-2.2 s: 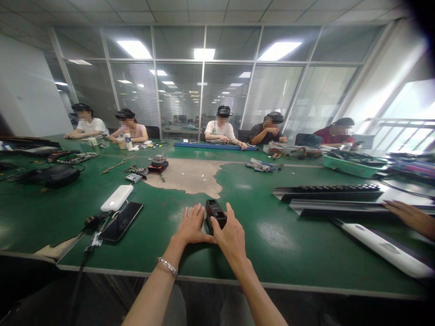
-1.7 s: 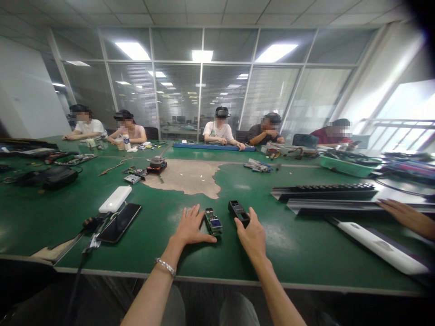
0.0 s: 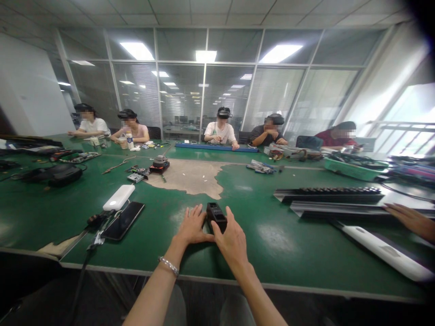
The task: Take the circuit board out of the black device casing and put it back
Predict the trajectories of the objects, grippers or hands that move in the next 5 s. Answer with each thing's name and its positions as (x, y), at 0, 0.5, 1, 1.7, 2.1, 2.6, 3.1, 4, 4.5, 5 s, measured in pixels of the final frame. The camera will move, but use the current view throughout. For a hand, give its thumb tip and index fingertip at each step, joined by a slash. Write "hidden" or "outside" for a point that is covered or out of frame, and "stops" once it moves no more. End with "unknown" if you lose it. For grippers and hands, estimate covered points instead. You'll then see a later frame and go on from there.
black device casing: (217, 216) (216, 221) (216, 217) (249, 219) (248, 220) (231, 212) (216, 214) (215, 221) (218, 215) (247, 215)
right hand: (217, 222)/(228, 207) (216, 230)/(228, 213) (218, 223)/(228, 208) (249, 224)/(261, 213) (246, 226)/(262, 216) (233, 217)/(246, 205) (218, 222)/(228, 207) (215, 230)/(225, 215) (219, 220)/(230, 207) (247, 220)/(260, 211)

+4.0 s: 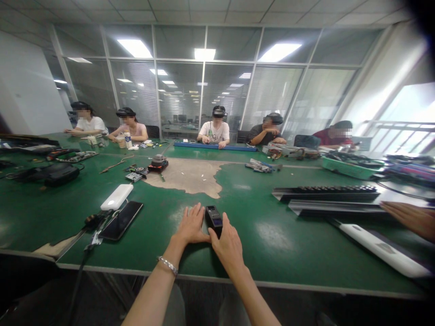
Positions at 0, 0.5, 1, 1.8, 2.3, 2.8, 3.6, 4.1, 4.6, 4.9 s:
black device casing: (214, 220) (217, 214) (247, 214) (246, 218) (231, 211) (215, 215) (215, 221) (216, 215) (241, 214) (239, 217)
right hand: (214, 229)/(224, 214) (218, 219)/(229, 206) (246, 219)/(259, 210) (244, 223)/(260, 214) (232, 217)/(245, 205) (216, 220)/(227, 204) (213, 230)/(227, 214) (217, 222)/(230, 208) (240, 219)/(256, 211) (239, 223)/(256, 214)

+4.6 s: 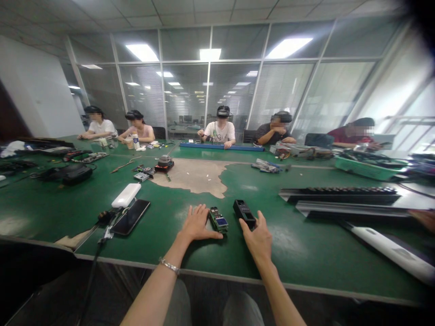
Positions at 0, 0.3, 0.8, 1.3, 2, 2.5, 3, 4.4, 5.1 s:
black device casing: (245, 214) (243, 217) (244, 218) (232, 211) (220, 216) (220, 219) (220, 213) (243, 218) (225, 211)
right hand: (244, 219)/(261, 211) (243, 222)/(260, 214) (242, 224)/(260, 215) (233, 217)/(250, 206) (220, 222)/(234, 208) (217, 226)/(232, 212) (220, 218)/(232, 205) (241, 225)/(256, 214) (226, 215)/(238, 203)

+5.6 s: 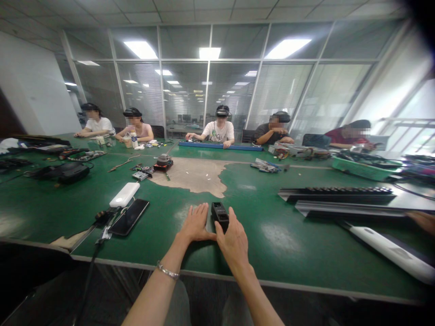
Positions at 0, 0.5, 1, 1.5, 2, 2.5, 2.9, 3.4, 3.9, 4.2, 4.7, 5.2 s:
black device casing: (220, 216) (220, 219) (220, 213) (246, 214) (245, 218) (246, 219) (228, 211) (220, 215) (220, 219) (220, 220) (232, 204) (250, 217)
right hand: (220, 223)/(231, 208) (217, 227)/(231, 212) (221, 218)/(233, 204) (247, 219)/(258, 208) (244, 224)/(258, 215) (245, 225)/(258, 215) (229, 214)/(243, 202) (220, 222)/(232, 206) (221, 228)/(231, 213) (218, 227)/(231, 212) (232, 209)/(248, 197) (250, 223)/(263, 213)

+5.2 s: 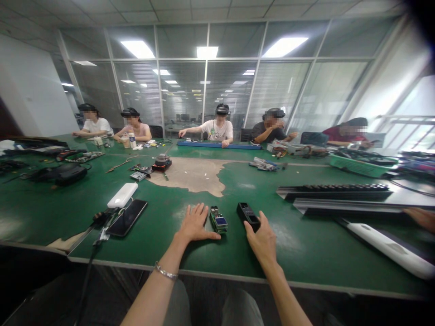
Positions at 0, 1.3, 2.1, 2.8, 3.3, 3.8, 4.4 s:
black device casing: (248, 216) (223, 210) (217, 218) (218, 215) (244, 210) (244, 216) (241, 217)
right hand: (248, 221)/(261, 211) (226, 213)/(238, 200) (219, 227)/(229, 211) (219, 220)/(230, 205) (245, 215)/(258, 204) (244, 221)/(256, 211) (242, 222)/(254, 211)

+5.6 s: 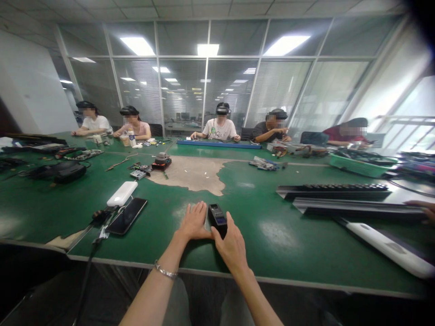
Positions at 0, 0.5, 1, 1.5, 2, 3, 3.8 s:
black device casing: (217, 218) (217, 218) (239, 210) (238, 218) (237, 218) (216, 217) (217, 219)
right hand: (217, 228)/(228, 212) (216, 224)/(229, 210) (238, 216)/(253, 206) (238, 225)/(254, 215) (236, 224)/(250, 213) (216, 224)/(228, 208) (215, 225)/(222, 220)

